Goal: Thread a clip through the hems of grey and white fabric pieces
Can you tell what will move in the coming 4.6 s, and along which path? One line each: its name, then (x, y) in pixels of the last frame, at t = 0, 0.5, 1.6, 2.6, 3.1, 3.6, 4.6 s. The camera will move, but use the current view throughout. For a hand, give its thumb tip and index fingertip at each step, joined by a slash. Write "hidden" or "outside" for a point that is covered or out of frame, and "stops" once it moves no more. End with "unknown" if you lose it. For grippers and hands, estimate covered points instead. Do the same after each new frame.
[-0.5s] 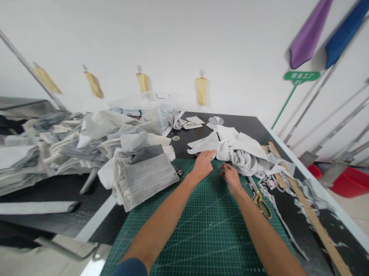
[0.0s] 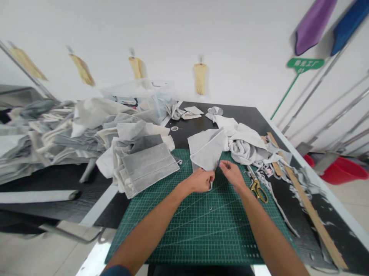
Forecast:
light grey fabric piece with white hem: (206, 149) (211, 148) (210, 156) (208, 154) stops
small blue-handled thread snips: hidden hidden (238, 167) (226, 171) (223, 172) (220, 175) (219, 168)
left hand: (208, 183)/(212, 184) (209, 179)/(225, 171) (189, 168)/(197, 168) (211, 171)/(208, 176) (211, 171)/(211, 171) (206, 170)/(208, 169) (204, 169)/(208, 169)

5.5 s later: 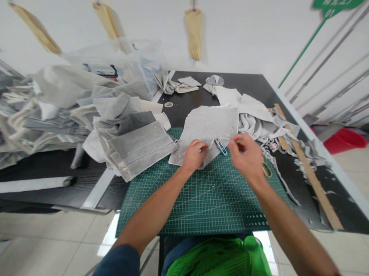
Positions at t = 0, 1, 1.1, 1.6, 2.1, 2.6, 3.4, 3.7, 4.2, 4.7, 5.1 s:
light grey fabric piece with white hem: (208, 130) (207, 128) (208, 128) (207, 128) (208, 129) (206, 128) (209, 131) (217, 141) (223, 140) (219, 138) (218, 142)
small blue-handled thread snips: (221, 146) (222, 152) (222, 152) (224, 153) (227, 149) (219, 157) (225, 154) (214, 169) (223, 154) (235, 147) (230, 147)
left hand: (204, 149)/(210, 148) (206, 149)/(209, 148) (207, 148)/(209, 147) (208, 150)/(212, 148) (207, 149)/(212, 147) (210, 151)/(209, 141) (203, 146)/(204, 142) (202, 146)/(202, 140) (212, 153)/(210, 143) (217, 158)/(214, 149) (212, 149)/(211, 150)

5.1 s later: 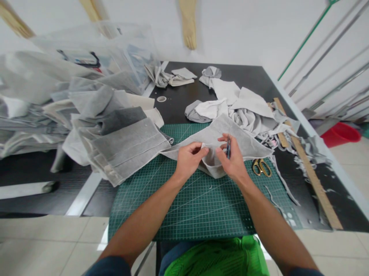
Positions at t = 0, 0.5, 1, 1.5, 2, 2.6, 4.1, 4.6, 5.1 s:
light grey fabric piece with white hem: (216, 141) (217, 137) (218, 137) (218, 138) (218, 138) (218, 140) (221, 147) stops
small blue-handled thread snips: (228, 147) (218, 150) (214, 150) (214, 150) (214, 151) (222, 157) (239, 145) stops
left hand: (209, 149)/(208, 151) (207, 148)/(207, 145) (208, 149)/(210, 147) (208, 150)/(211, 150) (209, 150)/(211, 149) (202, 147)/(201, 147) (196, 152)/(200, 153) (198, 155)/(201, 156) (198, 156)/(202, 155)
right hand: (217, 149)/(220, 135) (213, 152)/(211, 142) (212, 152)/(208, 143) (214, 151)/(208, 145) (213, 151)/(208, 145) (219, 160)/(217, 148) (229, 140)/(228, 146) (227, 141)/(225, 141) (232, 139)/(233, 148)

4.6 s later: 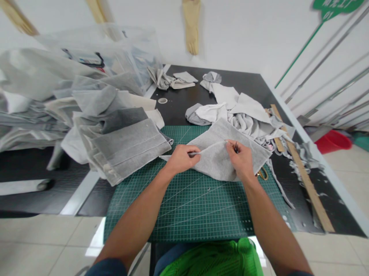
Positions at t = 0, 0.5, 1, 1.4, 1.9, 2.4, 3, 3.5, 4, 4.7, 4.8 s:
light grey fabric piece with white hem: (219, 150) (220, 151) (222, 151) (232, 151) (234, 151) (236, 154) stops
small blue-handled thread snips: (236, 148) (238, 147) (235, 147) (227, 152) (230, 152) (218, 159) (222, 156) (225, 155) (223, 150) (219, 155) (220, 155)
left hand: (198, 157)/(201, 158) (198, 157)/(201, 156) (195, 154)/(200, 140) (196, 151)/(197, 138) (197, 145)/(193, 139) (205, 149)/(204, 152) (207, 157)/(204, 146) (209, 155)/(209, 157) (205, 150)/(205, 153) stops
right hand: (226, 144)/(224, 144) (231, 142)/(232, 150) (229, 146)/(228, 138) (220, 151)/(217, 150) (224, 149)/(222, 148) (208, 159)/(205, 155) (211, 155)/(211, 154) (214, 150)/(213, 155) (217, 151)/(215, 144) (212, 156)/(210, 151) (213, 157)/(210, 151)

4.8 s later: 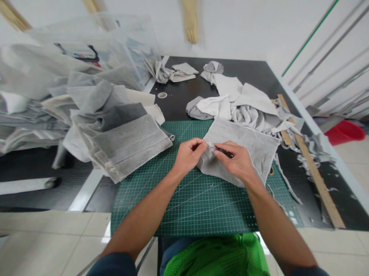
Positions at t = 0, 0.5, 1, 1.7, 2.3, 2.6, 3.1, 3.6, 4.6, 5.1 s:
small blue-handled thread snips: (223, 151) (222, 150) (221, 151) (220, 151) (220, 151) (219, 151) (219, 151) (220, 151) (209, 157) (221, 150)
right hand: (215, 152)/(212, 147) (215, 151)/(213, 148) (214, 152)/(212, 146) (214, 150)/(210, 144) (214, 151)/(210, 144) (214, 150)/(210, 145) (214, 150)/(210, 145) (216, 150)/(211, 146) (211, 162)/(205, 152) (220, 151)/(216, 143)

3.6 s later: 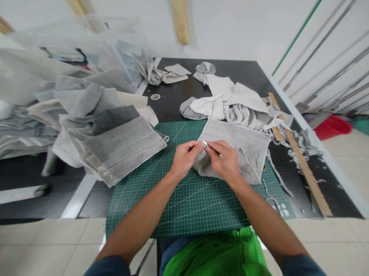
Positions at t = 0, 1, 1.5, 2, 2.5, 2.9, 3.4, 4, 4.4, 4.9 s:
light grey fabric piece with white hem: (234, 147) (233, 146) (232, 146) (233, 146) (232, 146) (232, 148) (231, 149) (230, 150) (229, 150) (220, 171)
small blue-handled thread snips: (213, 150) (202, 156) (214, 149) (211, 149) (212, 150) (213, 156) (214, 152) (214, 157) (208, 155) (205, 164)
left hand: (203, 146)/(206, 147) (202, 148)/(204, 144) (203, 147)/(200, 144) (204, 148)/(201, 146) (202, 148)/(199, 142) (192, 139)/(194, 141) (195, 143)/(191, 143) (179, 156)/(187, 149) (195, 147)/(200, 146) (190, 143)/(184, 152)
right hand: (208, 149)/(203, 145) (203, 161)/(197, 152) (212, 150)/(208, 142) (210, 150)/(205, 144) (210, 151)/(204, 146) (205, 161)/(200, 148) (207, 153)/(204, 152) (214, 161)/(209, 160) (205, 156)/(202, 150) (201, 168)/(201, 166)

